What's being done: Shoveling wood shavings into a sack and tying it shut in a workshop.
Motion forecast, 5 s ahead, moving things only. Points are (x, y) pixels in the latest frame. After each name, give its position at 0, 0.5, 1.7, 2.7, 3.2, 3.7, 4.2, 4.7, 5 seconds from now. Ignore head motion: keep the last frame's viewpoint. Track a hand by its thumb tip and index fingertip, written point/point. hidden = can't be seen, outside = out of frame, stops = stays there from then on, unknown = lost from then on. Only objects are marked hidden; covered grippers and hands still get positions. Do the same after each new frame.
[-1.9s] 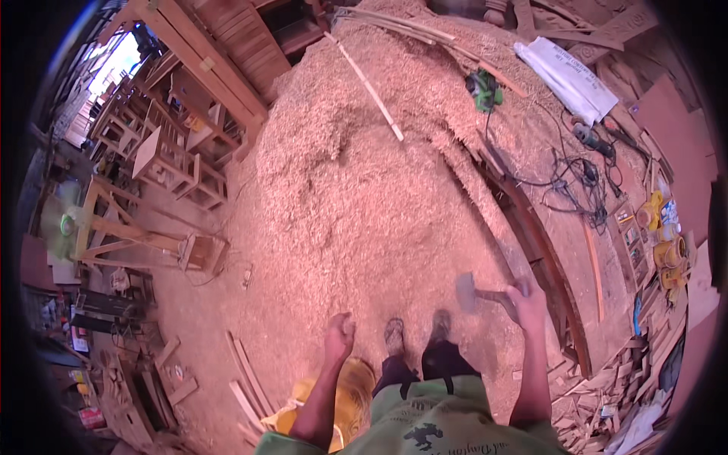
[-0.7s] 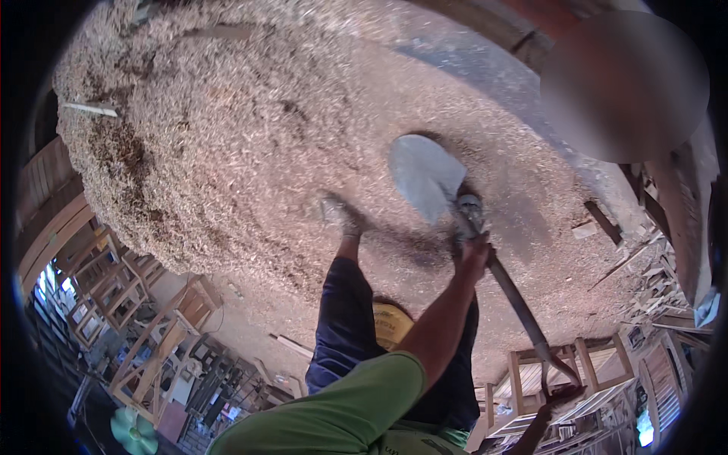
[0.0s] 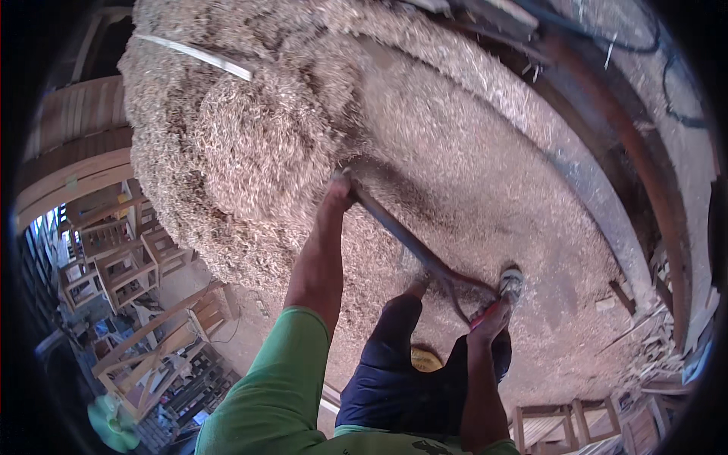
metal shovel with red D-handle: (362, 198) (452, 285) outside outside (437, 454) (533, 337) (399, 245) (401, 267) (473, 340)
left hand: (362, 192)/(358, 183) (422, 240)/(425, 237) outside outside outside (540, 326)/(538, 328) (405, 233)/(409, 233) (392, 245)/(397, 245) (467, 315)/(470, 316)
right hand: (510, 298)/(495, 308) (629, 361)/(608, 380) unknown

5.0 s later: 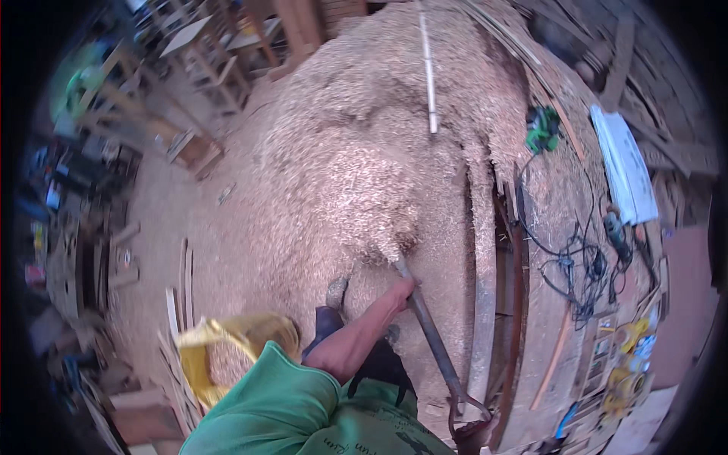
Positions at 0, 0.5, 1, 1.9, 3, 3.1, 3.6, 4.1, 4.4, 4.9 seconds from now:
metal shovel with red D-handle: (412, 291) (409, 307) (347, 306) (301, 328) (329, 364) (326, 367) (400, 355) (448, 336) (473, 335) (484, 334)
left hand: (419, 278)/(417, 281) (381, 341)/(380, 341) (284, 338)/(293, 336) (216, 382)/(223, 379) (218, 382)/(243, 380) (222, 370)/(239, 365) (341, 385)/(352, 389) (457, 347)/(456, 348) (400, 327)/(404, 324) (277, 386)/(279, 386)
right hand: (500, 416)/(480, 423) (568, 387)/(551, 402) (483, 311)/(486, 340) outside unknown

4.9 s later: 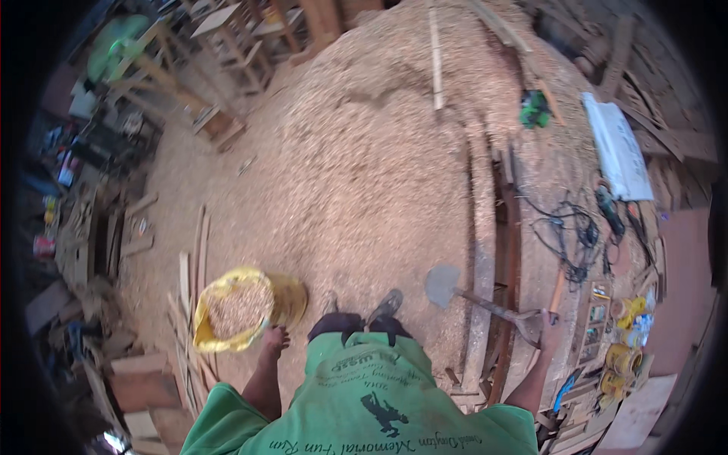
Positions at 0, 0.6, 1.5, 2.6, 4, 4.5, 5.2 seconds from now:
metal shovel with red D-handle: (483, 303) (422, 326) (422, 326) (422, 326) hidden hidden hidden
thin pale wooden strip: (436, 57) (436, 57) (436, 57) (436, 57) (436, 57) (436, 57) (452, 45)
left hand: (284, 326)/(286, 327) (216, 322)/(205, 313) (182, 321)/(181, 324) (234, 327)/(233, 333) (452, 81)/(452, 90) (501, 47)/(509, 51) (470, 59)/(474, 71)
right hand: (546, 310)/(552, 311) (353, 291)/(358, 281) (268, 295)/(271, 290) (265, 276)/(267, 265) (541, 45)/(544, 56) (496, 43)/(512, 46) (505, 62)/(505, 71)

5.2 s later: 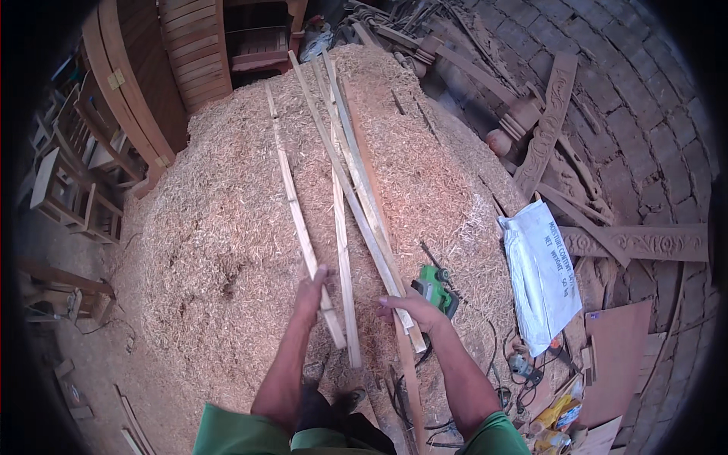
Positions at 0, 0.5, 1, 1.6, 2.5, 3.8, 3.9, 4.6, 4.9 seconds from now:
bundle of long wooden strips: (370, 222) (397, 253) (450, 345) (507, 294) (536, 247) (533, 257) stops
thin pale wooden strip: (296, 214) (365, 250) (406, 330) (477, 280) hidden hidden hidden hidden hidden
green electric planer: (435, 291) (435, 291) (435, 291) (435, 291) (442, 297) (504, 387) (506, 386) (496, 363) (496, 363)
left hand: (323, 269)/(332, 280) (407, 315)/(404, 310) (362, 274)/(416, 269) (500, 274)/(502, 281) (457, 310)/(441, 285) (489, 397)/(494, 381) (490, 394)/(494, 379) (431, 342)/(437, 327) (371, 315)/(375, 304)
right hand: (382, 302)/(383, 285) (429, 350)/(417, 329) outside/(499, 428) (493, 445)/(518, 418) (541, 312)/(552, 296) (539, 416)/(547, 413) (541, 408)/(550, 405) (484, 278)/(483, 287) (409, 254)/(409, 263)

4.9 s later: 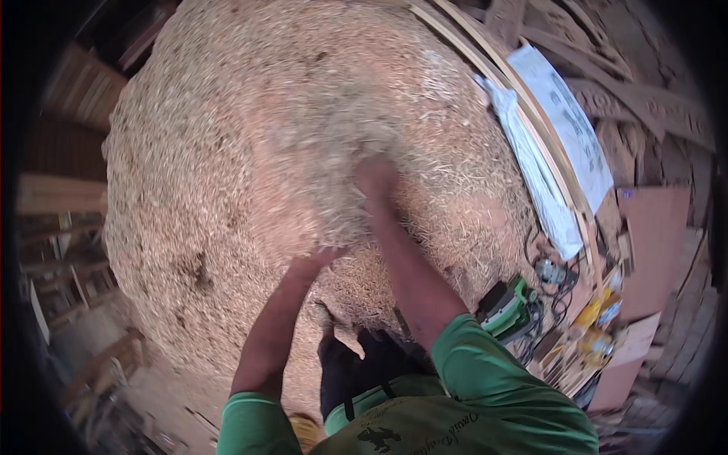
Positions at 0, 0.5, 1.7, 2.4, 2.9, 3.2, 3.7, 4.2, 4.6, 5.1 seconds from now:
left hand: (342, 255)/(345, 237) (189, 298)/(180, 289) (331, 275)/(333, 281) (332, 277)/(332, 279) (329, 283)/(329, 276) (339, 281)/(329, 280) (336, 277)/(332, 279) (330, 278)/(336, 281) (337, 281)/(331, 287) (346, 282)/(337, 282)
right hand: (357, 164)/(363, 175) (426, 148)/(457, 139) (412, 167)/(439, 159) (425, 158)/(445, 154) (275, 236)/(284, 241) (414, 160)/(440, 154) (282, 238)/(295, 247) (378, 187)/(397, 193) (299, 217)/(310, 202) (404, 118)/(443, 133)

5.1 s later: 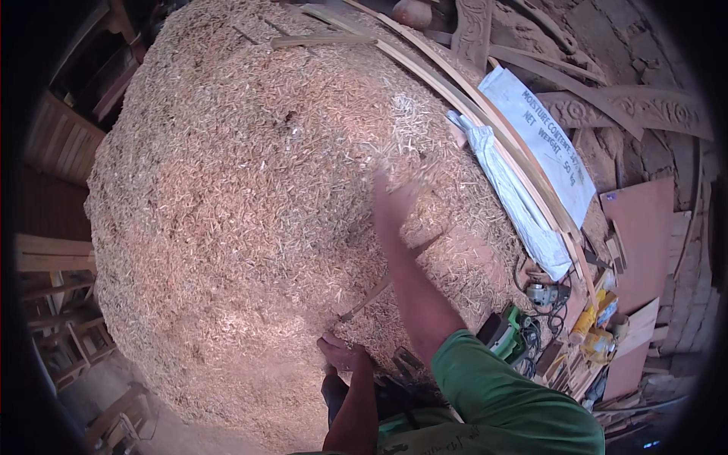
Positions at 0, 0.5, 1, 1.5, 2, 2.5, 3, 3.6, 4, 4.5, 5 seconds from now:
left hand: (342, 336)/(334, 337) (330, 335)/(337, 338) (327, 333)/(328, 336) (337, 326)/(337, 329) (347, 339)/(334, 339) (331, 337)/(332, 342) (337, 332)/(336, 334) (334, 335)/(328, 333) stops
right hand: (381, 172)/(421, 179) (240, 275)/(247, 270) (381, 181)/(384, 179) (208, 294)/(216, 267) (396, 121)/(410, 105) (382, 189)/(387, 183) (189, 300)/(198, 291) (256, 164)/(261, 165) (210, 210)/(210, 193) (181, 265)/(191, 252) (285, 178)/(306, 155)

